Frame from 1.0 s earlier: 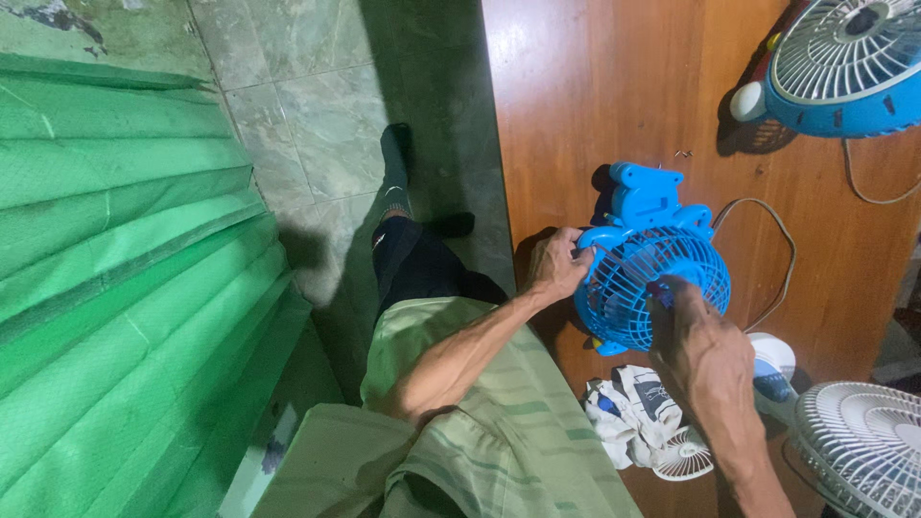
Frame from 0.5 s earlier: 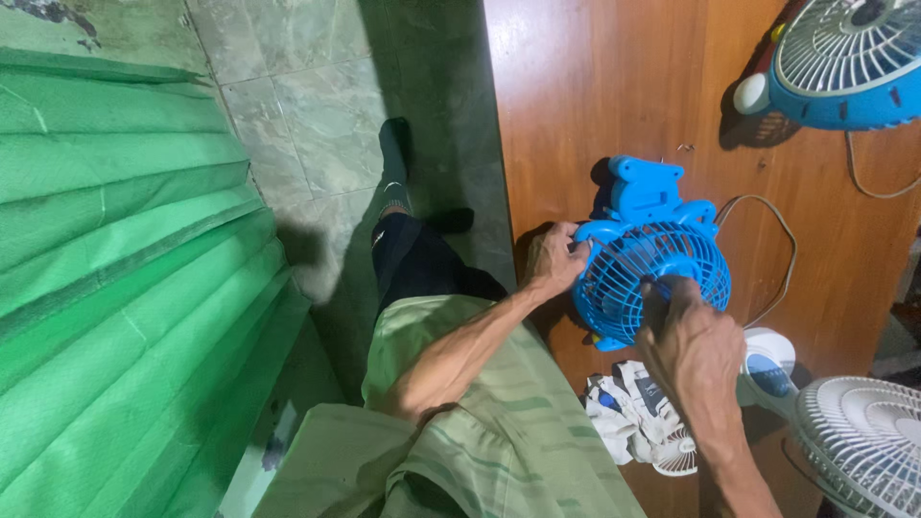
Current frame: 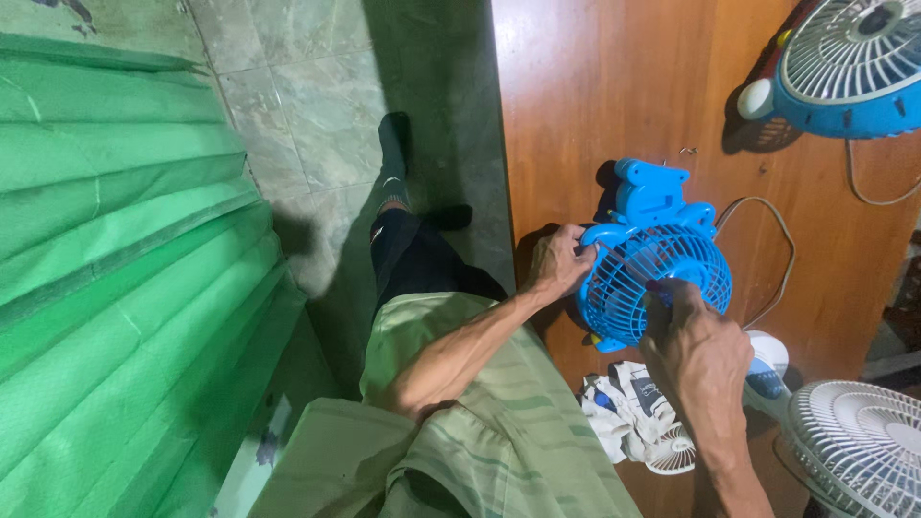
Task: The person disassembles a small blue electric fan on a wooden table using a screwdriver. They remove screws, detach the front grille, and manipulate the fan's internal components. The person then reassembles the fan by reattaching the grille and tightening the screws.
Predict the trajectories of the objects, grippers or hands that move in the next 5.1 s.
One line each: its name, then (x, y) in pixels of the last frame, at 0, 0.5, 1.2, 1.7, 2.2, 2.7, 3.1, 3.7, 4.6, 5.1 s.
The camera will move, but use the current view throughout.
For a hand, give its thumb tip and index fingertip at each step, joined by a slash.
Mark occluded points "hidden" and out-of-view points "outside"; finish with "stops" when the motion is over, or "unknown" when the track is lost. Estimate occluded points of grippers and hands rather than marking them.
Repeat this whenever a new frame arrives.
small blue electric fan: (653, 265) (645, 266) (643, 262) (655, 271) (672, 294) (712, 287) (748, 284) (768, 277) (767, 278) (762, 260)
screwdriver with dark red handle: (652, 285) (708, 271) (696, 245) (720, 283) (757, 377) (738, 412) (738, 426) (734, 439) (717, 427) (703, 411)
left hand: (596, 246)/(586, 235) (605, 219)/(587, 173) (610, 208)/(625, 176) (628, 235)/(639, 198) (658, 286)/(674, 242) (687, 290)/(713, 242) (714, 295)/(742, 245) (723, 305)/(757, 251) (716, 291)/(747, 241) (703, 266)/(740, 213)
right hand: (649, 299)/(666, 292) (730, 284)/(745, 285) (721, 265)/(734, 260) (762, 307)/(759, 314) (796, 414)/(796, 411) (748, 469)/(769, 448) (781, 470)/(759, 462) (750, 480)/(762, 470) (735, 467)/(738, 454) (721, 447)/(713, 426)

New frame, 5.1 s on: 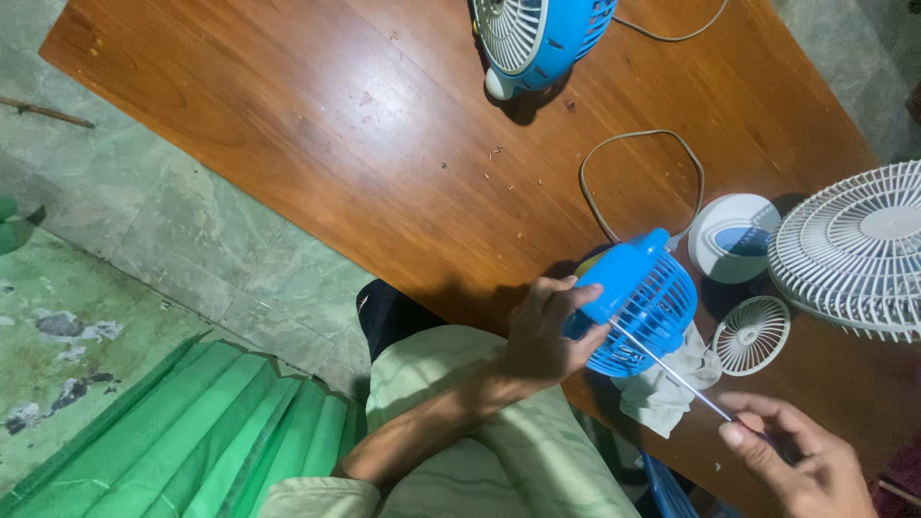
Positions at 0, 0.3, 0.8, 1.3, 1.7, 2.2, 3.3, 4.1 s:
small blue electric fan: (636, 304) (632, 303) (573, 280) (532, 268) (526, 267) stops
screwdriver with dark red handle: (708, 401) (702, 399) (699, 353) (623, 249) (586, 241) (579, 233) (562, 231) (563, 228)
left hand: (605, 325)/(592, 288) (598, 321)/(586, 289) (510, 279)/(483, 245) (449, 242)/(432, 226) (472, 218)/(446, 195) (513, 224)/(506, 208) stops
right hand: (734, 432)/(727, 406) (726, 430)/(725, 406) (723, 378)/(725, 359) (627, 262)/(638, 245) (590, 253)/(598, 239) (588, 253)/(590, 231) (577, 267)/(568, 229) (561, 230)/(579, 232)

